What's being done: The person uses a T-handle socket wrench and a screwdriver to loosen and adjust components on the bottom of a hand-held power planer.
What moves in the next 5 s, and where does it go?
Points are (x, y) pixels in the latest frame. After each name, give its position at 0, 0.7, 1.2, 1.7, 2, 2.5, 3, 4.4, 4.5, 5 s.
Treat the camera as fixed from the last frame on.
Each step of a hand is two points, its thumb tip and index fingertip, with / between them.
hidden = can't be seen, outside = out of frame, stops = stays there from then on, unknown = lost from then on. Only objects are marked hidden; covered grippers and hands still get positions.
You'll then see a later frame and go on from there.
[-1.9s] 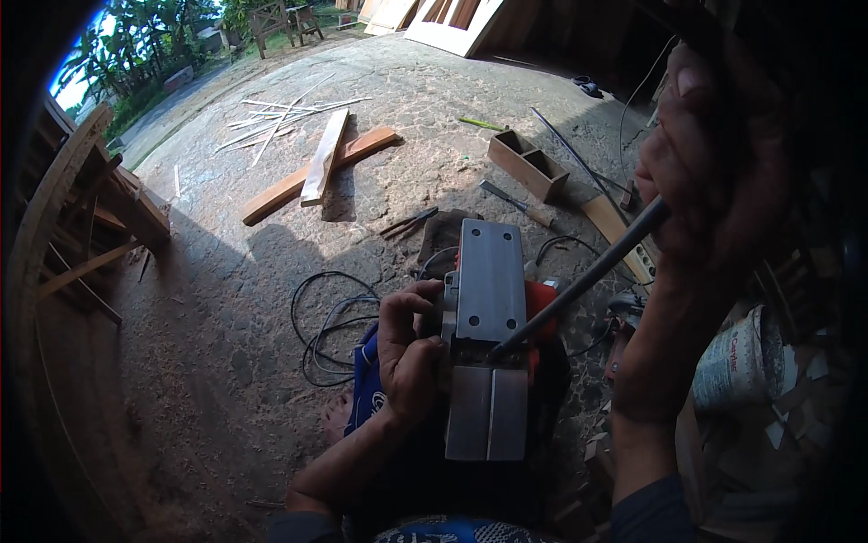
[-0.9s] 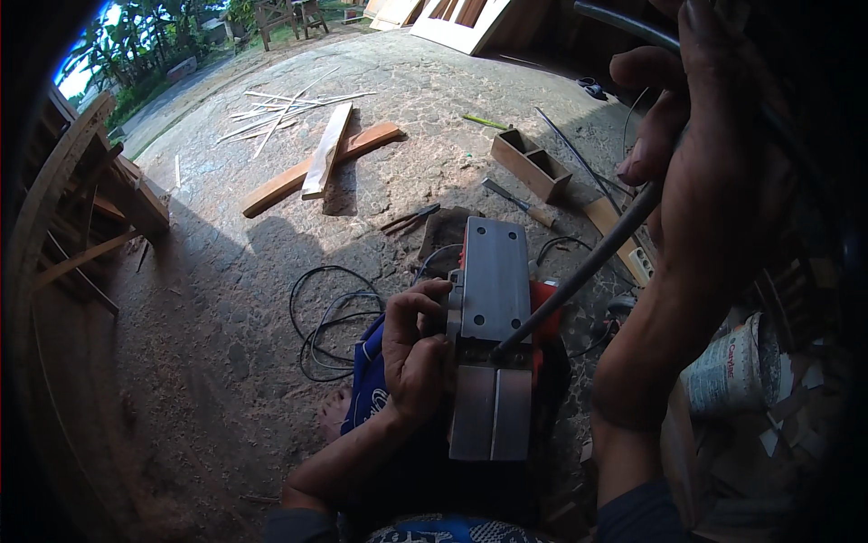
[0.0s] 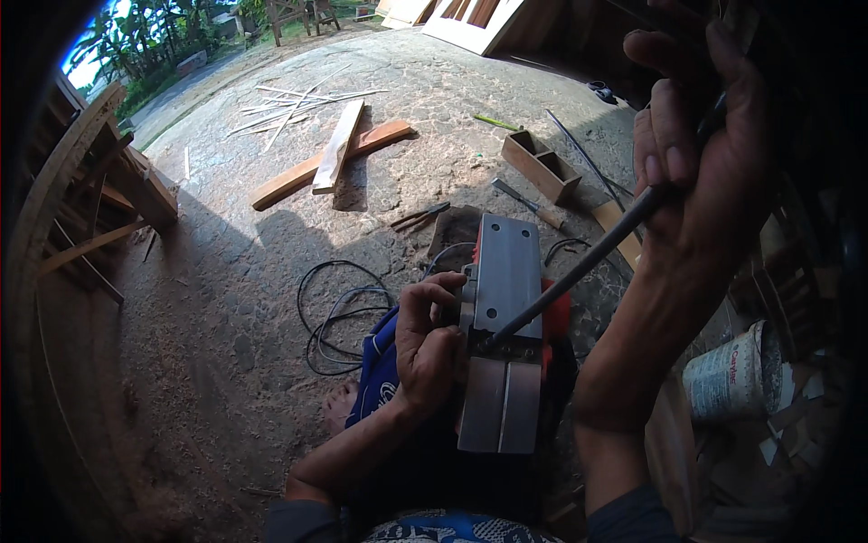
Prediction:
red and silver power planer: (506, 330) (509, 331) (509, 331) (506, 331) (506, 331) (505, 331) (506, 325) (499, 283) stops
T-handle socket wrench: (628, 221) (610, 197) (599, 204) (676, 234) (660, 233) (662, 227) (668, 226) (565, 273) stops
left hand: (452, 339)/(448, 299) (452, 339)/(451, 298) (453, 337)/(453, 297) (448, 335)/(448, 298) (448, 335)/(447, 299) (449, 339)/(449, 299) (447, 326)/(451, 298) (465, 267)/(464, 254) stops
right hand: (728, 33)/(661, 11) (682, 20)/(617, 2) outside (762, 60)/(712, 49) (740, 80)/(687, 56) (741, 33)/(698, 39) outside (538, 244)/(531, 259) stops

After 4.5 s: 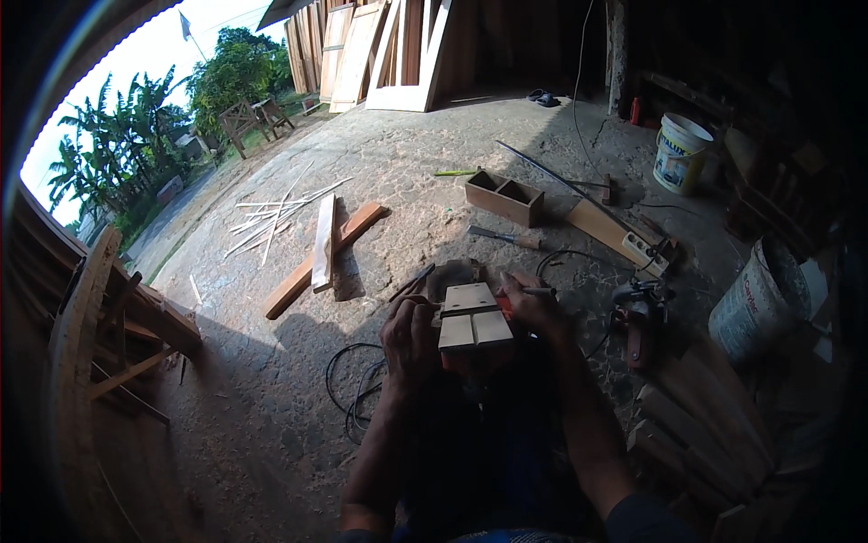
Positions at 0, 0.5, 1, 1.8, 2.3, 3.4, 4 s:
red and silver power planer: (475, 322) (473, 322) (473, 320) (476, 320) (476, 319) (471, 317) (445, 315)
T-handle socket wrench: (537, 291) (536, 291) (536, 291) (538, 291) (539, 291) (548, 304) (582, 301)
left hand: (436, 321)/(432, 310) (436, 322)/(432, 313) (437, 322)/(433, 313) (433, 317)/(430, 312) (437, 319)/(434, 311) (423, 301)/(443, 309) (416, 292)/(426, 272)
right hand: (503, 275)/(505, 292) (503, 276)/(505, 288) (503, 275)/(504, 291) (503, 278)/(502, 289) (503, 276)/(502, 288) (514, 275)/(515, 287) (564, 259)/(570, 237)

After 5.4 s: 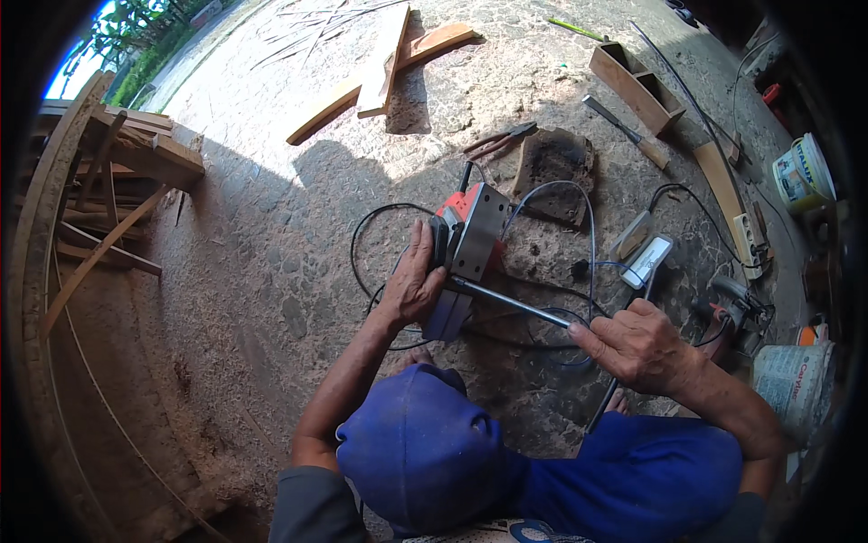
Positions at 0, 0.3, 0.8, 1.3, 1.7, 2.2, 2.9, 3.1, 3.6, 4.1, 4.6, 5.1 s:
right hand: (600, 340)/(577, 327) (593, 339)/(571, 327) (584, 327)/(572, 318) (584, 328)/(575, 323) (587, 328)/(571, 319) (598, 332)/(578, 326) (595, 325)/(581, 324) (595, 323)/(586, 320) (601, 331)/(585, 326) (599, 336)/(585, 329) (596, 312)/(585, 312) (596, 328)/(585, 327)

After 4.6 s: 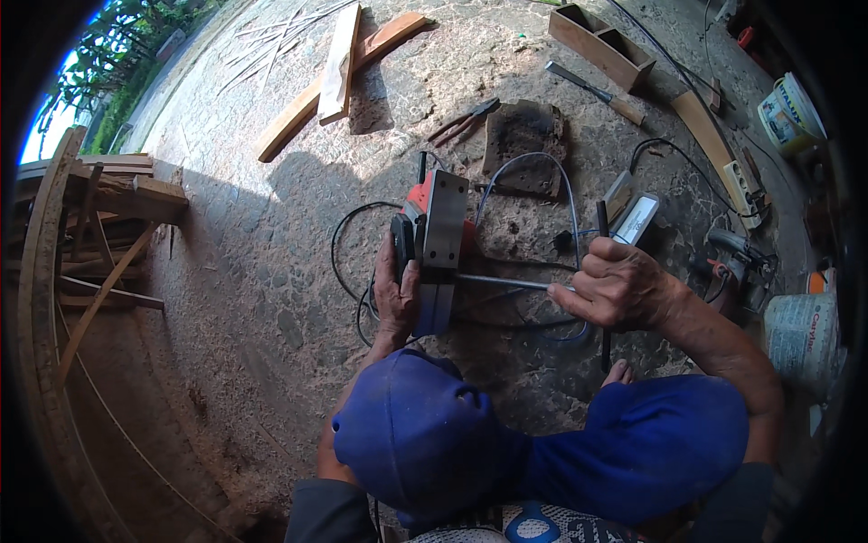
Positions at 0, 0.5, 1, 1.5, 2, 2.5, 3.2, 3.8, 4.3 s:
red and silver power planer: (435, 250) (430, 250) (434, 249) (433, 250) (433, 252) (434, 253) (440, 225) (629, 308) (572, 327)
T-handle socket wrench: (536, 285) (542, 294) (549, 337) (531, 285) stops
dark slotted blade clamp plate: hidden hidden hidden hidden hidden (474, 179) (534, 129) (746, 120) (715, 189)
left hand: (412, 264)/(389, 234) (405, 263)/(384, 235) (406, 261)/(385, 234) (408, 262)/(386, 234) (409, 264)/(385, 236) (415, 269)/(388, 242) (397, 224)/(388, 202) (515, 415)/(512, 186) (500, 388)/(474, 256)
right hand: (574, 287)/(562, 288) (578, 303)/(566, 304) (576, 367)/(557, 353) (572, 312)/(568, 301) (565, 214)/(559, 209) (484, 188)/(480, 184) (566, 124)/(562, 114) (791, 146)/(766, 112) (754, 210)/(752, 175)

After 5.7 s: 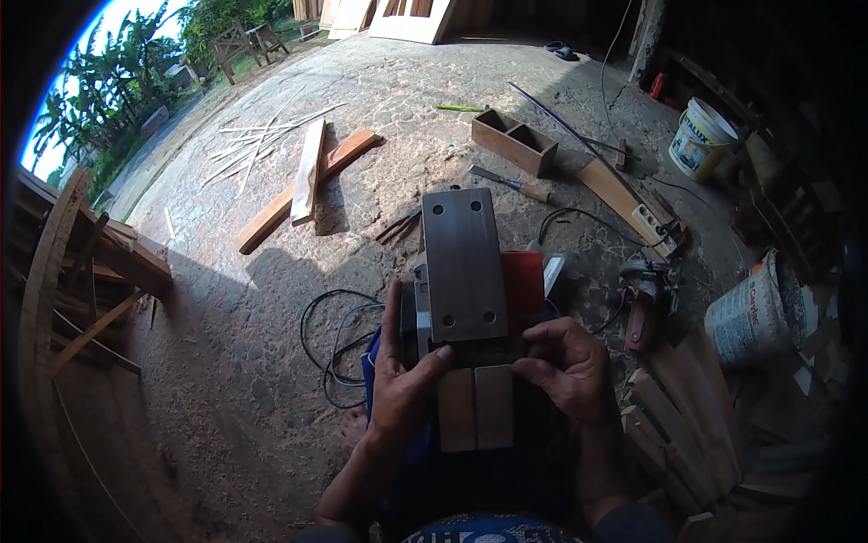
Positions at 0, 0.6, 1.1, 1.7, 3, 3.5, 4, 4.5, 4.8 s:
red and silver power planer: (469, 323) (395, 324) (312, 375) (338, 378) (361, 356) (452, 323) (471, 320) stops
dark slotted blade clamp plate: (483, 352) (398, 367) hidden hidden (363, 430) (460, 361) (475, 341) (467, 353) (465, 350)
small metal bolt: hidden hidden hidden hidden hidden (516, 264) (536, 308) (479, 353) (478, 347)
left hand: (450, 350)/(401, 285) (377, 364)/(331, 308) (278, 420)/(234, 396) (287, 415)/(247, 394) (331, 380)/(286, 349) (428, 352)/(378, 297) (411, 337)/(397, 293) (423, 347)/(402, 289) (421, 344)/(404, 292)
right hand: (521, 358)/(523, 342) (542, 305)/(538, 270) (456, 288)/(452, 282) (446, 306)/(436, 304) (443, 332)/(438, 331) (528, 268)/(520, 263) (555, 307)/(548, 296) (496, 358)/(495, 349) (493, 350)/(494, 344)

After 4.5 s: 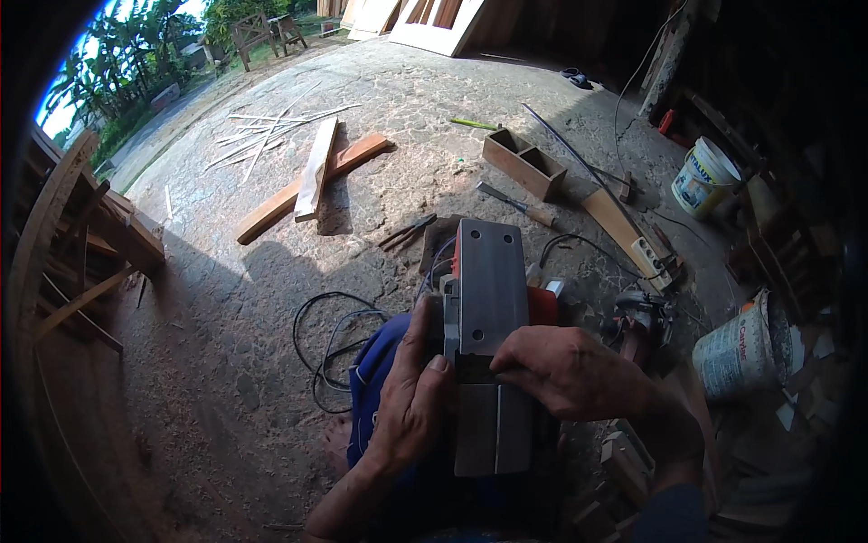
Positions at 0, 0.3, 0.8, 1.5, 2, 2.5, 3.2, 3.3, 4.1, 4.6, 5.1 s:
small metal bolt: hidden hidden hidden hidden hidden hidden hidden hidden (526, 380) (509, 371) (504, 369)
left hand: (435, 360)/(416, 300) (433, 357)/(417, 303) (428, 360)/(417, 306) (432, 360)/(418, 301) (431, 354)/(428, 309) (432, 358)/(429, 315) (423, 358)/(420, 311) stops
right hand: (508, 376)/(508, 368) (507, 369)/(507, 363) (515, 382)/(500, 370) (503, 380)/(502, 370) (510, 375)/(500, 366) (496, 381)/(511, 368) (595, 239)/(567, 258) (597, 265)/(585, 257) (544, 376)/(535, 365) (524, 380)/(524, 370) (529, 378)/(520, 368)

